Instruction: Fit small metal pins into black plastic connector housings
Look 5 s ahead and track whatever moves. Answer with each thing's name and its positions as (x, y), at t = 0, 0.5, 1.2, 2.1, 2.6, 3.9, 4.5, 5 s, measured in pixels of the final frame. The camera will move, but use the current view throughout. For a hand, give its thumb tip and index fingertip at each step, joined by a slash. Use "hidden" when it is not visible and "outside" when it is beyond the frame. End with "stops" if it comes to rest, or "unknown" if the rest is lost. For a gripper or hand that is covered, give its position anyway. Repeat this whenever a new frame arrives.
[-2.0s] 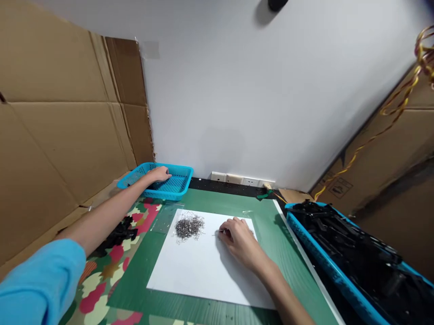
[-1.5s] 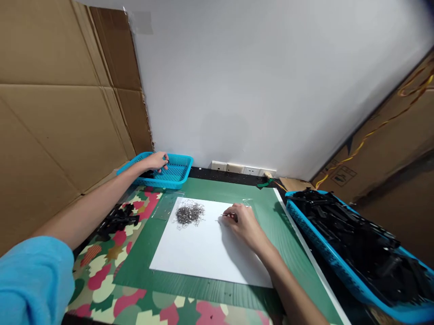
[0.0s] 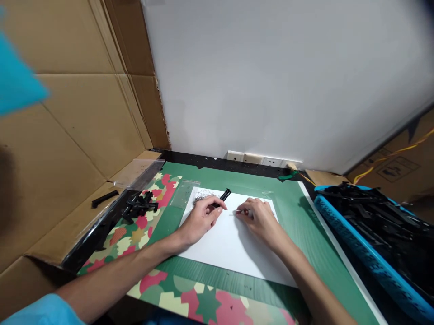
black plastic connector housing: (222, 199) (223, 198) (224, 202) (225, 202) (234, 224) stops
thin metal pick tool: (237, 212) (237, 209) hidden hidden (249, 216) (250, 209) (241, 210) (241, 213)
left hand: (224, 208)/(226, 210) (225, 208)/(227, 210) (228, 212)/(228, 213) (226, 213)/(228, 209) (234, 231)/(230, 230) (234, 230)/(230, 231) (233, 230)/(231, 230) (231, 232)/(228, 234)
right hand: (240, 212)/(235, 213) (236, 210)/(234, 211) (229, 209)/(229, 212) (235, 208)/(235, 208) (246, 220)/(243, 220) (249, 210)/(241, 211) (239, 202)/(243, 207) (239, 207)/(241, 212)

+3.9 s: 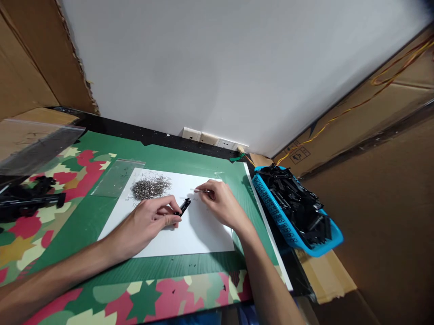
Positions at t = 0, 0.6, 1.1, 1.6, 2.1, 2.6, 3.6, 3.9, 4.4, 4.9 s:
black plastic connector housing: (183, 208) (184, 207) (183, 208) (185, 200) (307, 187) hidden hidden hidden hidden hidden
thin metal pick tool: (202, 190) (193, 193) (192, 196) hidden hidden hidden hidden hidden hidden hidden
left hand: (183, 215)/(179, 216) (182, 216)/(180, 215) (180, 217)/(176, 220) (175, 201)/(176, 200) (181, 214)/(187, 199) (182, 216)/(185, 220) (175, 209)/(183, 209) (159, 187)/(168, 184) unknown
right hand: (200, 192)/(193, 193) (191, 184)/(195, 189) (191, 189)/(193, 195) (191, 199)/(188, 197) (301, 181)/(299, 180) (259, 172)/(255, 175) (229, 177)/(236, 190) (228, 178)/(235, 190) (234, 178)/(242, 192) (225, 200)/(226, 202)

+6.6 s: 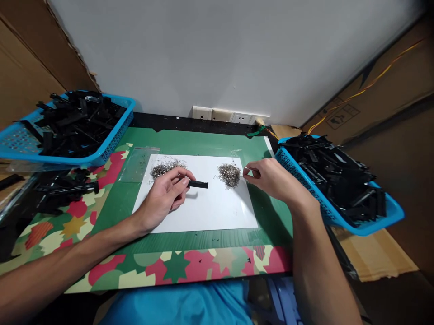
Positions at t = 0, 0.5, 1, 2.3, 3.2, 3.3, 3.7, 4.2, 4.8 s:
black plastic connector housing: (197, 184) (199, 180) (192, 177) (196, 190) stops
left hand: (189, 178)/(193, 179) (193, 183)/(196, 174) (196, 189)/(200, 187) (198, 197)/(199, 190) (196, 194)/(196, 194) (195, 192)/(194, 193) (195, 197)/(196, 195) (194, 201)/(196, 202) (193, 202)/(186, 197)
right hand: (248, 175)/(247, 179) (223, 177)/(226, 181) (199, 191)/(202, 192) (209, 179)/(213, 186) (204, 182)/(204, 189) (204, 182)/(204, 190) (208, 182)/(209, 192) (218, 169)/(208, 167) (208, 169)/(209, 174)

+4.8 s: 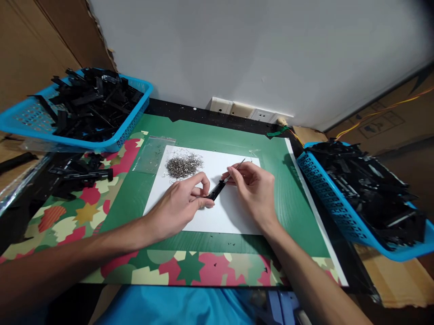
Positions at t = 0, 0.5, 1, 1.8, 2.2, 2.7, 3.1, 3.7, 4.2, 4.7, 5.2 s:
black plastic connector housing: (216, 190) (217, 191) (228, 235) (212, 182) (204, 163) (204, 163) (209, 167) (209, 168) (208, 170) (208, 170) (214, 172)
thin metal pick tool: (234, 171) (232, 174) (209, 168) hidden hidden hidden (222, 199) (221, 205) (220, 212) (219, 212) (227, 200)
left hand: (212, 202)/(205, 196) (207, 201)/(203, 204) (220, 255)/(230, 246) (207, 191)/(216, 191) (205, 182)/(206, 177) (200, 178)/(199, 184) (202, 175)/(202, 183) (207, 183)/(197, 167) (206, 185)/(196, 174) (207, 188)/(197, 174) (206, 176)/(200, 170)
right hand: (230, 169)/(230, 174) (231, 170)/(230, 175) (207, 171)/(203, 171) (230, 156)/(233, 160) (209, 181)/(212, 183) (206, 184)/(206, 181) (216, 183)/(211, 183) (216, 190)/(210, 194) (223, 193)/(214, 199) (222, 190)/(207, 188) (220, 183)/(209, 180)

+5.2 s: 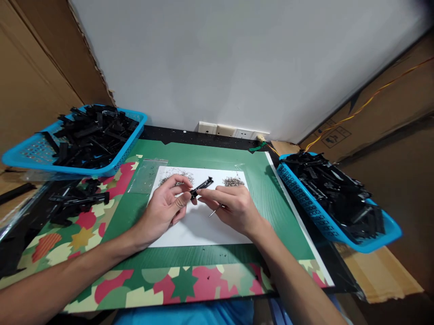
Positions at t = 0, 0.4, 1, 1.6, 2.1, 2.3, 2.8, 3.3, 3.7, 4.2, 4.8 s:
black plastic connector housing: (201, 187) (200, 192) (205, 198) (202, 202) (199, 202) (198, 202) (207, 196) (212, 198) hidden hidden hidden
thin metal pick tool: (214, 211) (214, 208) (213, 183) (209, 184) hidden hidden hidden hidden hidden hidden hidden
left hand: (194, 191)/(190, 187) (196, 194)/(193, 188) (198, 201)/(197, 196) (196, 206)/(199, 201) (195, 206)/(200, 198) (194, 207)/(200, 198) (198, 201)/(194, 193) (196, 202)/(195, 188) (197, 213)/(201, 197) (199, 212)/(205, 206) (187, 202)/(201, 201)
right hand: (207, 197)/(197, 194) (207, 194)/(202, 195) (219, 183)/(208, 181) (200, 188)/(202, 194) (198, 193)/(201, 200) (199, 193)/(200, 201) (217, 180)/(208, 180) (224, 197)/(222, 200) (388, 213)/(378, 217) (364, 210)/(360, 214) (245, 170)/(247, 179)

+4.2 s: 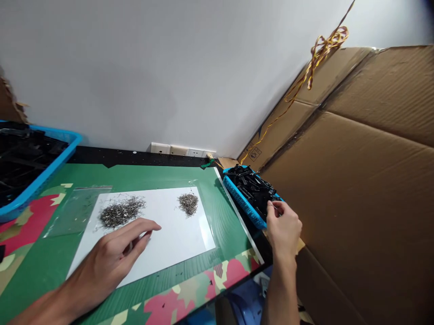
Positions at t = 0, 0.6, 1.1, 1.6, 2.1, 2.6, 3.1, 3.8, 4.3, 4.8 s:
black plastic connector housing: hidden hidden hidden hidden hidden hidden (121, 210) (143, 217) (141, 218) (142, 222)
left hand: (151, 236)/(158, 228) (137, 228)/(153, 223) outside outside (1, 174)/outside outside (128, 190)/(135, 197) (136, 208)/(140, 206) (136, 211)/(143, 209) (137, 217)/(147, 214)
right hand: (270, 202)/(269, 205) (196, 186)/(198, 193) (196, 191)/(195, 197) (179, 205)/(178, 206) (181, 206)/(178, 208) (175, 196)/(177, 201) (168, 203)/(168, 202) (161, 217)/(156, 223) (158, 222)/(151, 231) (153, 229)/(147, 240)

